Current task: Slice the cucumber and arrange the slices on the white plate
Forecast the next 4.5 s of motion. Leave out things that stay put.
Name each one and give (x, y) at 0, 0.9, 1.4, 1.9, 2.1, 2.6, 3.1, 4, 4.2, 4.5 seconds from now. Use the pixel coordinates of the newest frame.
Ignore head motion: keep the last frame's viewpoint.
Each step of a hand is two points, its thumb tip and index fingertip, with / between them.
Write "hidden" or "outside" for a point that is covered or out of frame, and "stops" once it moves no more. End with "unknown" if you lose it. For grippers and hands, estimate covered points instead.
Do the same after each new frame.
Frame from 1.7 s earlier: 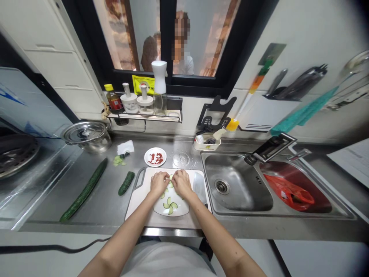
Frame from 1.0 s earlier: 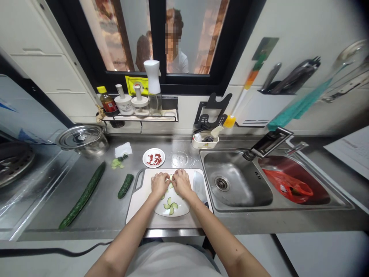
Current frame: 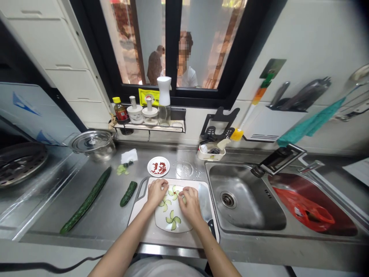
small red chili piece: hidden hidden hidden (161, 164) (160, 165) (168, 171) (176, 180) (179, 190) (180, 192) (183, 200)
left hand: (166, 186)/(167, 184) (158, 166)/(160, 166) (165, 165)/(165, 168) (161, 162)/(162, 164) (164, 163)/(162, 163) (169, 173)/(169, 171) (177, 182)/(176, 179) (178, 193)/(179, 189) (178, 197)/(180, 195) (180, 201)/(182, 198)
right hand: (181, 195)/(179, 196) (185, 205)/(183, 207) (187, 205)/(185, 206) (186, 204)/(183, 206) (185, 205)/(183, 207) (184, 185)/(181, 186) (178, 185)/(177, 186) (188, 197)/(186, 198) (188, 200)/(187, 202) (187, 204)/(186, 204)

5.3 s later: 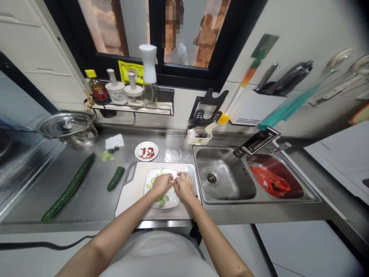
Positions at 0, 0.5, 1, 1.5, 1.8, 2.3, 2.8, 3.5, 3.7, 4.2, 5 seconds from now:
small red chili piece: hidden hidden hidden hidden hidden hidden (150, 150) (156, 162) (159, 166) (159, 176) (161, 191)
left hand: (172, 182)/(173, 180) (172, 182)/(173, 181) (173, 182)/(174, 180) (150, 159)/(150, 158) (144, 154)/(146, 152) (150, 151)/(152, 151) (153, 148)/(152, 150) (155, 159)/(157, 162) (159, 168)/(159, 168) (160, 177)/(160, 179) (158, 190)/(159, 190)
right hand: (175, 184)/(174, 184) (176, 183)/(175, 182) (178, 182)/(175, 181) (177, 183)/(176, 184) (178, 184)/(175, 185) (178, 184)/(176, 185) (177, 183)/(174, 184) (167, 165)/(163, 165) (164, 168)/(161, 167) (162, 177)/(160, 178) (165, 193)/(164, 194)

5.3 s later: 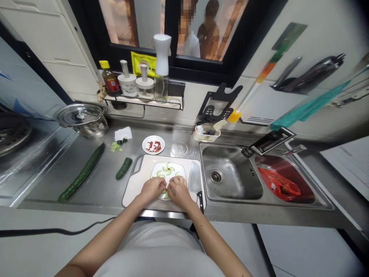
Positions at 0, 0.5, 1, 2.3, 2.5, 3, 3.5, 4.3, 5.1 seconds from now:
left hand: (163, 186)/(165, 187) (165, 186)/(164, 189) (166, 186)/(164, 190) (165, 187)/(164, 190) (166, 186)/(165, 190) (166, 186)/(165, 189) (156, 172)/(157, 173) (152, 148)/(153, 148) (155, 146)/(155, 147)
right hand: (169, 188)/(168, 188) (169, 189)/(167, 190) (169, 189)/(168, 190) (169, 188)/(168, 190) (169, 188)/(167, 189) (170, 189)/(168, 190) (176, 188)/(174, 190) (174, 182)/(173, 183) (176, 178)/(174, 179)

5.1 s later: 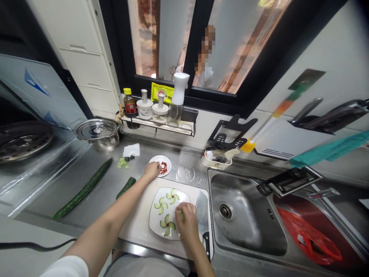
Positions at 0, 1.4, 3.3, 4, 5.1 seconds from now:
small red chili piece: hidden hidden (160, 164) (168, 196) (163, 198)
left hand: (160, 167)/(160, 168) (157, 167)/(159, 167) (161, 164)/(160, 166) (170, 203)/(168, 198) (162, 200)/(163, 195)
right hand: (179, 211)/(177, 211) (180, 209)/(177, 211) (183, 209)/(180, 211) (175, 208)/(172, 207) (166, 202)/(164, 204)

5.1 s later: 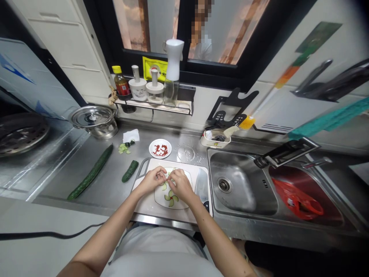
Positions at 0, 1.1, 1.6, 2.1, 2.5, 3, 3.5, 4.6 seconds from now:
left hand: (166, 178)/(166, 174) (161, 180)/(162, 178) (162, 180)/(163, 179) (162, 181)/(162, 178) (161, 181)/(163, 178) (160, 180)/(161, 177) (162, 181)/(163, 178) (155, 182)/(156, 179)
right hand: (169, 180)/(168, 181) (166, 181)/(166, 183) (166, 182)/(166, 183) (167, 181)/(167, 182) (166, 181)/(167, 182) (167, 180)/(168, 182) (166, 181)/(166, 182) (192, 193)/(191, 188)

